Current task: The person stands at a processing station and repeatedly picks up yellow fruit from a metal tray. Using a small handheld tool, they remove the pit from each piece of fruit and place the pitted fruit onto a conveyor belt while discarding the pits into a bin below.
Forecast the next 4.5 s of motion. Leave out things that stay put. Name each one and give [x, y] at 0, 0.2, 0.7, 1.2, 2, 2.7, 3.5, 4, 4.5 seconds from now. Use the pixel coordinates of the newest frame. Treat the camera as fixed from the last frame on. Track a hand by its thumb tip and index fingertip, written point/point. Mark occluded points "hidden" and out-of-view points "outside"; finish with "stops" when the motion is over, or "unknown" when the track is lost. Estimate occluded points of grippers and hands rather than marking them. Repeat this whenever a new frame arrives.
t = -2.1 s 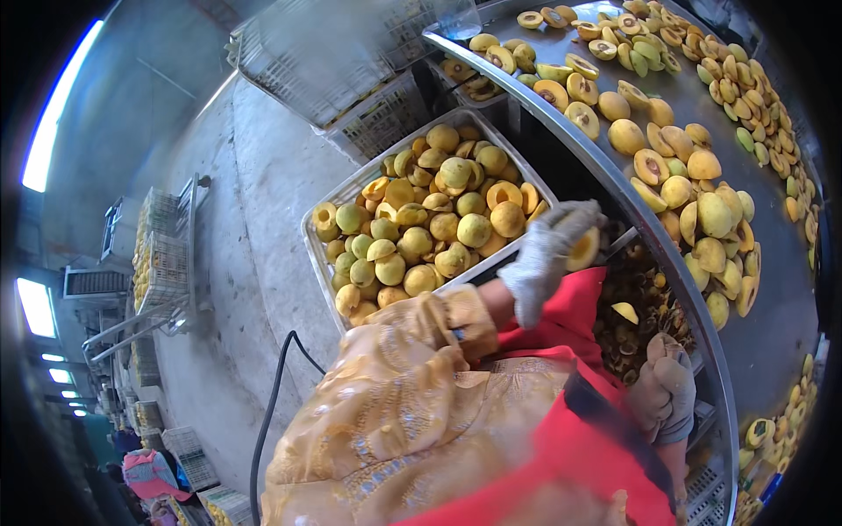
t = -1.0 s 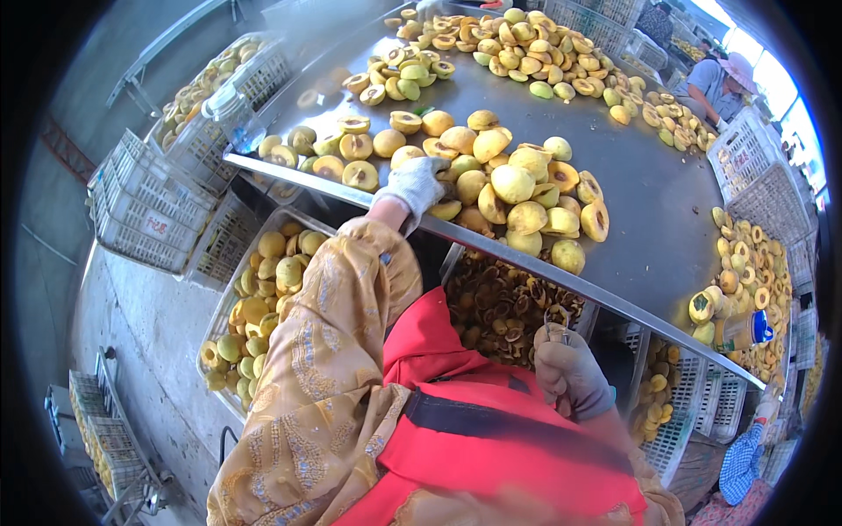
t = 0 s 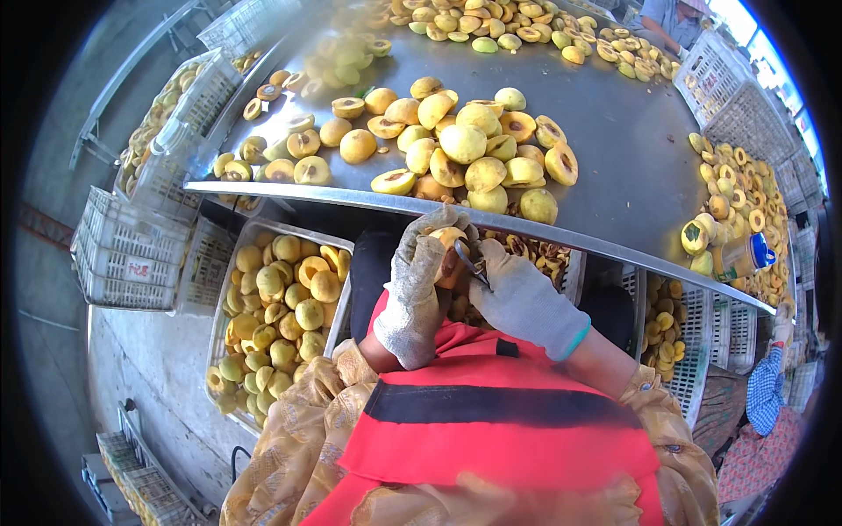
metal loop pitting tool: [470, 263] [469, 269] [458, 263] [469, 261] [487, 259] [466, 263] [485, 280] [489, 280] [537, 261]
yellow peach half: [449, 254] [445, 254] [436, 249] [444, 251] [436, 235] [451, 247] [471, 252] [409, 228] hidden
left hand: [428, 243]/[446, 212] [446, 244]/[450, 215] [410, 216]/[429, 200] [463, 244]/[455, 217] [445, 248]/[424, 199] [435, 232]/[440, 205] [484, 236]/[495, 238] [361, 203]/[413, 190] [225, 322]/[211, 320]
right hand: [474, 282]/[482, 255] [465, 285]/[477, 258] [454, 284]/[461, 264] [451, 279]/[460, 266] [472, 289]/[483, 286] [454, 294]/[459, 272] [472, 313]/[489, 318] [497, 321]/[502, 322] [518, 279]/[520, 284]

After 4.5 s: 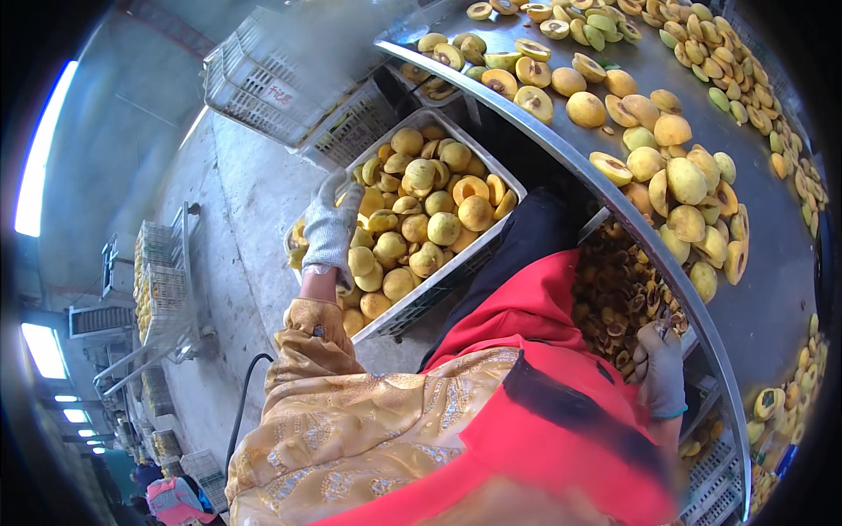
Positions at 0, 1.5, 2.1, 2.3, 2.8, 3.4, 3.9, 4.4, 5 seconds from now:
metal loop pitting tool: [671, 326] [673, 281] [645, 280] [636, 284] [637, 308] [646, 320] [667, 338] [666, 344] [694, 268]
yellow peach half: [610, 167] [648, 259] [638, 266] [631, 267] [639, 281] [664, 279] hidden hidden hidden
pale yellow peach half: [533, 104] [533, 104] [533, 104] [533, 104] [533, 104] [533, 104] [533, 104] [582, 109] [664, 273]
left hand: [356, 188]/[339, 178] [642, 234]/[659, 213] [634, 231]/[654, 221] [638, 229]/[655, 232] [655, 282]/[659, 278] [678, 258]/[687, 247] [453, 159]/[443, 146] [586, 137]/[589, 105] [651, 314]/[669, 214]
right hand: [648, 329]/[645, 334] [651, 291]/[648, 291] [633, 293]/[639, 272] [622, 304]/[628, 287] [613, 330]/[612, 351] [641, 342]/[629, 347] [659, 349]/[655, 368] [652, 352]/[647, 366] [697, 277]/[662, 280]

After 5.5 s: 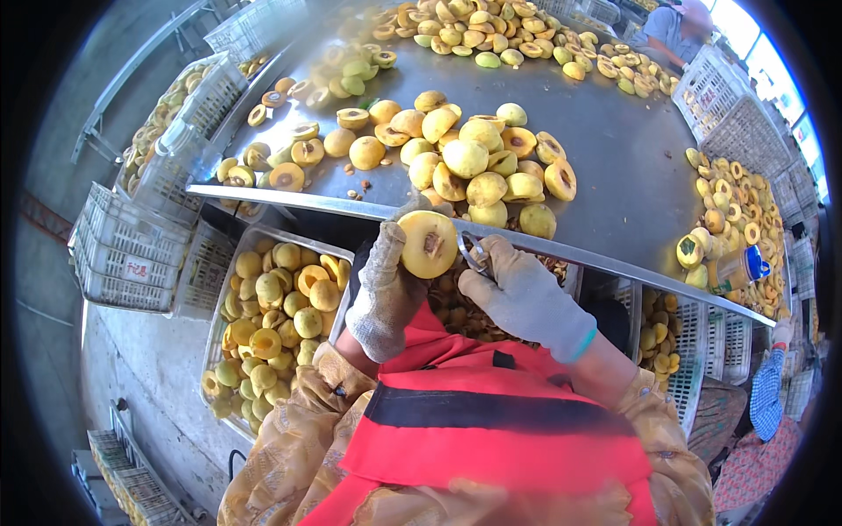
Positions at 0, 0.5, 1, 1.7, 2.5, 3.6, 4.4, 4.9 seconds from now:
metal loop pitting tool: [474, 255] [464, 264] [465, 282] [465, 305] [478, 299] [526, 275] [516, 308] [518, 295]
pale yellow peach half: [428, 243] [435, 254] [450, 244] [464, 272] [493, 267] [263, 342] [263, 342] hidden
left hand: [379, 223]/[422, 205] [449, 273]/[430, 216] [475, 255]/[451, 214] [482, 282]/[483, 264] [498, 258]/[498, 261] [242, 341]/[238, 330] [316, 371]/[303, 357] [304, 184]/[287, 161]
right hand: [472, 278]/[483, 259] [448, 301]/[449, 290] [443, 296]/[439, 293] [449, 326]/[472, 338] [460, 318]/[482, 331] [540, 252]/[515, 284] [516, 281]/[505, 304] [536, 274]/[513, 316]

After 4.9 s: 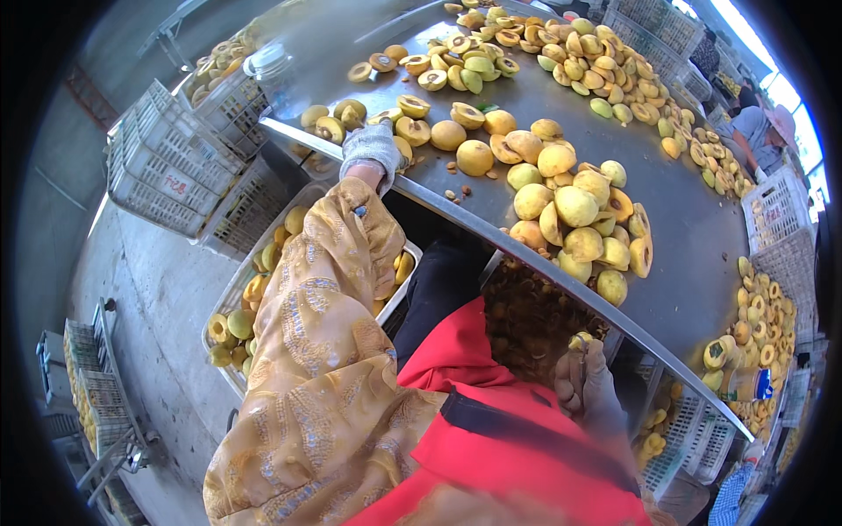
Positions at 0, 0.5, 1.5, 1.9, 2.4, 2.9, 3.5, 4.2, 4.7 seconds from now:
metal loop pitting tool: [579, 352] [570, 288] [550, 316] [547, 321] [543, 342] [548, 342] [568, 352] [594, 352] [611, 343]
yellow peach half: [397, 150] [531, 271] [548, 298] [540, 299] [544, 313] [552, 316] [360, 234] hidden hidden
greenish peach half: hidden [419, 165] [419, 165] [419, 165] [419, 165] [419, 165] [419, 165] [419, 165] [491, 172]
left hand: [399, 161]/[386, 130] [517, 248]/[524, 240] [533, 284]/[542, 258] [546, 309]/[540, 263] [556, 313]/[559, 293] [545, 299]/[556, 290] [355, 214]/[351, 207] [379, 148]/[362, 119] [456, 145]/[489, 146]
right hand: [603, 340]/[565, 368] [558, 305]/[550, 312] [544, 330]/[553, 324] [533, 334]/[531, 320] [524, 366]/[531, 384] [555, 361]/[556, 374] [569, 367]/[569, 376] [586, 374]/[587, 382] [598, 358]/[593, 361]

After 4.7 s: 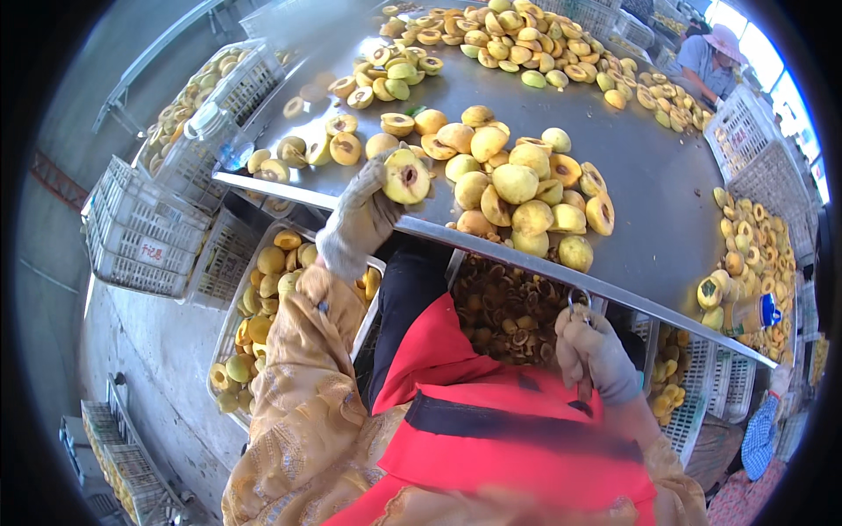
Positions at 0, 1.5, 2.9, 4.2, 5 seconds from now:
metal loop pitting tool: [579, 309] [513, 304] [502, 330] [558, 323] [546, 318]
greenish peach half: [405, 176] [489, 276] [509, 305] hidden hidden
left hand: [370, 160]/[408, 150] [511, 281]/[496, 241] [516, 287]/[517, 296] [350, 268]/[346, 262] [299, 256]/[295, 250]
right hand: [569, 328]/[564, 332] [496, 324]/[488, 314] [491, 350]/[510, 364] [552, 337]/[559, 341] [536, 333]/[546, 346]

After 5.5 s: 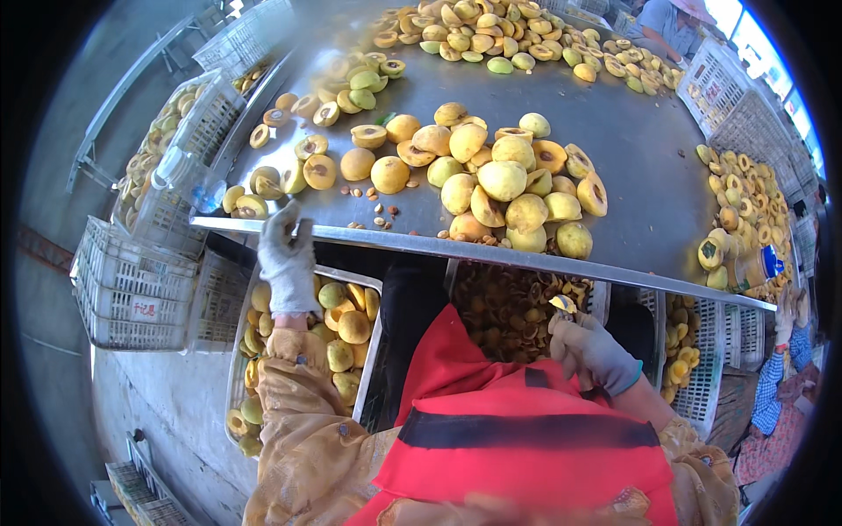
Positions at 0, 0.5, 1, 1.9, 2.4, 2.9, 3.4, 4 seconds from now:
metal loop pitting tool: [566, 313] [585, 321] [619, 303] [550, 306] [539, 304] [541, 315] [554, 322] [610, 313]
orange-yellow peach half: [389, 174] [402, 191] [465, 245] [547, 271] [541, 274] [547, 289] [548, 294] hidden
left hand: [307, 219]/[295, 206] [400, 205]/[396, 169] [413, 221]/[473, 219] [545, 270]/[537, 242] [545, 269]/[537, 243] [542, 271]/[544, 260] [545, 244]/[557, 256] [330, 325]/[323, 298]
right hand: [558, 329]/[557, 340] [608, 303]/[571, 347] [617, 319]/[606, 322] [548, 313]/[544, 294] [534, 316]/[532, 307] [534, 323]/[536, 310] [556, 354]/[559, 359] [609, 332]/[602, 334]

